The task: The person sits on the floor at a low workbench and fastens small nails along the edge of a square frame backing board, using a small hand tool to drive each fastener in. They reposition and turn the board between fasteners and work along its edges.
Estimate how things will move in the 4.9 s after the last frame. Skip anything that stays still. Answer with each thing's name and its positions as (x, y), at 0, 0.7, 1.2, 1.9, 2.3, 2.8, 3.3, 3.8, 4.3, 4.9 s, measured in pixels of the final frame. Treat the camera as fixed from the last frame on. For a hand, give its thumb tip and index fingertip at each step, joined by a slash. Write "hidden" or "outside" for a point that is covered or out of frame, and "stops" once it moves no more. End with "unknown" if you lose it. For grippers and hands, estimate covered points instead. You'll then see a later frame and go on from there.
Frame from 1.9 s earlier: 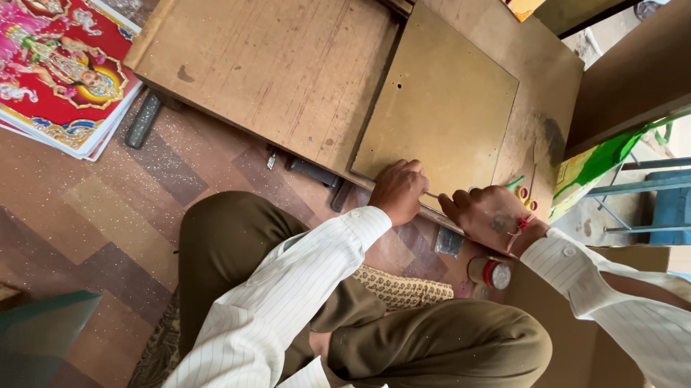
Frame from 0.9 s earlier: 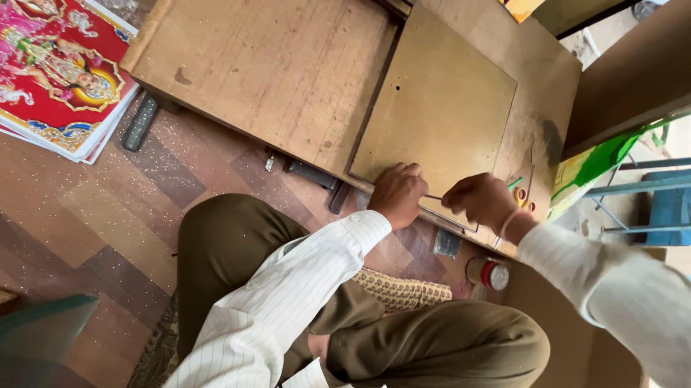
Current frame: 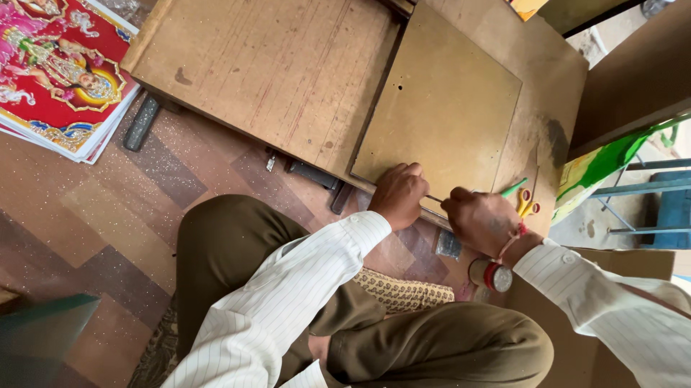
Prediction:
brown frame with backing board: (439, 112) (438, 98) (436, 96) (431, 96) (436, 123) (444, 119) (462, 141) (378, 135) (385, 123) (389, 129)
small black-handled screwdriver: (445, 202) (438, 185) (439, 180) (438, 180) (507, 219) (509, 224) (581, 239) (513, 215) (488, 223) (490, 238)
left hand: (410, 198)/(423, 199) (407, 184)/(417, 186) (405, 181)/(414, 184) (404, 182)/(414, 183) (409, 200)/(418, 197) (406, 105)/(401, 91) (435, 131)/(433, 125) (382, 198)/(379, 189) (299, 150)/(302, 153) (315, 152)/(305, 150)
right hand: (455, 216)/(452, 211) (456, 208)/(439, 193) (447, 191)/(445, 185) (444, 185)/(438, 185) (475, 205)/(476, 209) (449, 202)/(444, 211) (503, 208)/(507, 211) (456, 189)/(454, 184) (439, 199)/(441, 198) (451, 205)/(452, 206)

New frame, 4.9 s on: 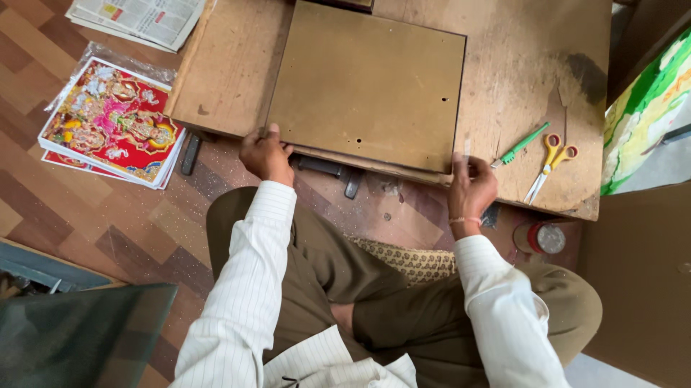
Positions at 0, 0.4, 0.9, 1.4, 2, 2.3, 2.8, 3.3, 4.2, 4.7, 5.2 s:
brown frame with backing board: (369, 88) (375, 107) stops
small black-handled screwdriver: (466, 160) (377, 221) (385, 217) (385, 217) (385, 217) (385, 217) (385, 217) (385, 217) (404, 232) (427, 226) (455, 189)
left hand: (275, 125)/(267, 126) (340, 139)/(338, 137) (344, 142)/(341, 138) (389, 156)/(388, 154) (418, 167)/(424, 166) (415, 166)/(423, 166) (424, 166)/(424, 166) (422, 166)/(425, 166) (434, 170)/(427, 169) (426, 169)/(425, 169) (419, 170)/(426, 171)
right hand: (457, 154)/(461, 157) (383, 221)/(381, 216) (382, 189)/(387, 186) (394, 192)/(394, 189) (440, 174)/(439, 171) (439, 172)/(437, 169) (439, 172)/(440, 171) (434, 174)/(435, 173) (409, 229)/(416, 221) (425, 225)/(428, 215) (465, 168)/(473, 155)

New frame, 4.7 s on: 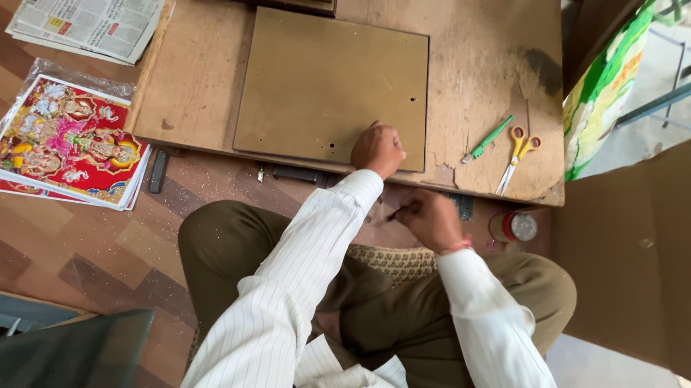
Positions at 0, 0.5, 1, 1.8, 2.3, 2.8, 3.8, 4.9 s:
small black-handled screwdriver: (402, 211) (428, 156) (411, 133) (424, 144) (425, 147) (426, 149) (423, 150) (409, 153)
left hand: (398, 153)/(396, 153) (390, 155)/(399, 156) (412, 158)/(413, 149) (410, 162)/(412, 154) stops
right hand: (402, 214)/(404, 203) (439, 145)/(447, 128) (422, 143)/(440, 111) (427, 146)/(434, 117) (424, 148)/(430, 124) (424, 143)/(429, 124) (419, 142)/(428, 132) (425, 145)/(418, 122)

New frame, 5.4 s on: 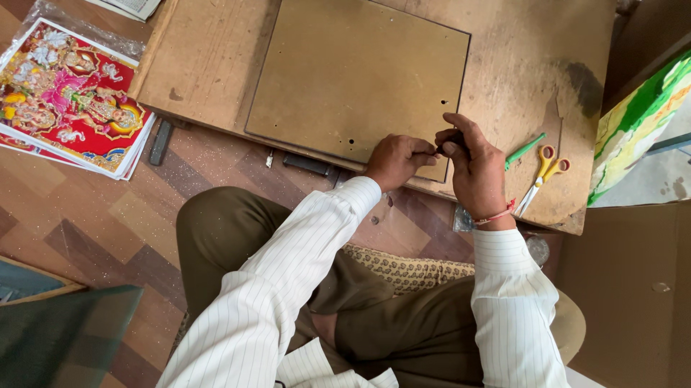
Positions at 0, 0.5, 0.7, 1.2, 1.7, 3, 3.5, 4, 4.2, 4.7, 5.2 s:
brown frame with backing board: (362, 84) (362, 84) (362, 84) (362, 84) (362, 84) (362, 84) (362, 84) (362, 84) (362, 84) (371, 106) (367, 120)
small black-handled screwdriver: (443, 148) (443, 151) (440, 154) (441, 153) (443, 153) (452, 171) (448, 182) (445, 191) (488, 224) (470, 211) (349, 252)
left hand: (436, 161)/(436, 153) (436, 162)/(433, 156) (435, 162)/(432, 157) (434, 164)/(431, 155) (432, 163)/(427, 154) (429, 174)/(424, 165) (427, 179)/(424, 171) (428, 187)/(429, 174) (345, 144)/(350, 123) (299, 160)/(274, 149) (349, 171)/(339, 171)
right hand: (453, 144)/(449, 117) (444, 143)/(458, 123) (449, 147)/(450, 129) (450, 145)/(458, 116) (453, 145)/(453, 118) (452, 160)/(457, 142) (446, 168)/(451, 149) (447, 172)/(455, 158) (493, 187)/(497, 171) (454, 185)/(460, 185) (351, 233)/(352, 224)

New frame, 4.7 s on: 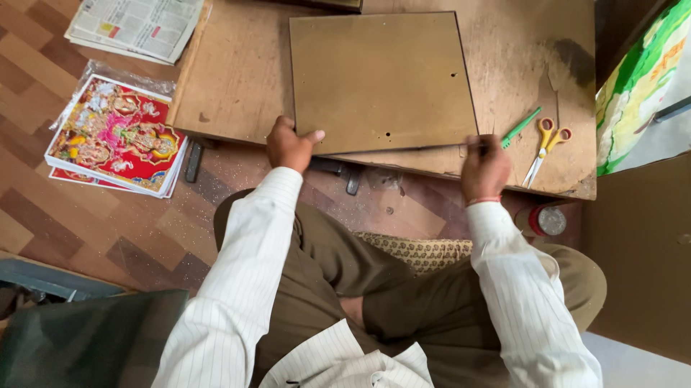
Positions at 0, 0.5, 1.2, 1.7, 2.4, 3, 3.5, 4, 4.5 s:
brown frame with backing board: (381, 81) (381, 100) stops
small black-handled screwdriver: (482, 149) (377, 208) (379, 205) (379, 205) (379, 205) (379, 205) (379, 205) (385, 207) (433, 172)
left hand: (323, 131)/(301, 125) (368, 139)/(359, 139) (366, 138)/(361, 133) (368, 135)/(362, 134) (366, 145)/(364, 141) (373, 147)/(371, 144) (381, 143)/(375, 144) (390, 145)/(382, 145) (387, 150)/(385, 146)
right hand: (466, 135)/(471, 137) (377, 199)/(376, 191) (388, 168)/(387, 162) (380, 170)/(382, 164) (393, 175)/(390, 170) (387, 148)/(386, 140) (407, 156)/(407, 151) (387, 208)/(384, 200) (435, 171)/(453, 146)

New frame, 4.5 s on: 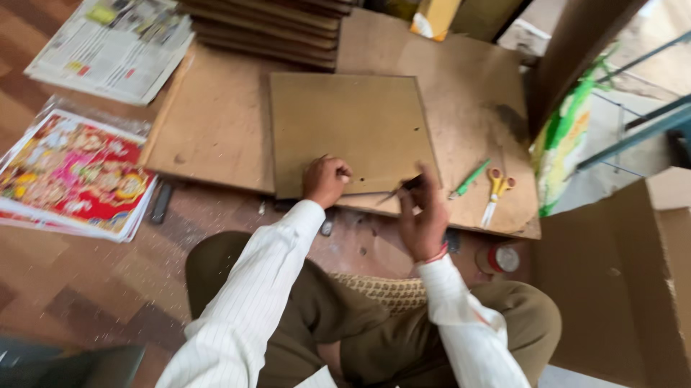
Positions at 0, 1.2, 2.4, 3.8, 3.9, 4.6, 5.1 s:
small black-handled screwdriver: (404, 189) (369, 165) (373, 163) (358, 167) stops
right hand: (404, 192)/(421, 166) (371, 166)/(374, 141) (369, 165)/(381, 152) (367, 156)/(366, 146) (366, 156)/(369, 150) (365, 160)/(374, 154) (366, 158)/(376, 151)

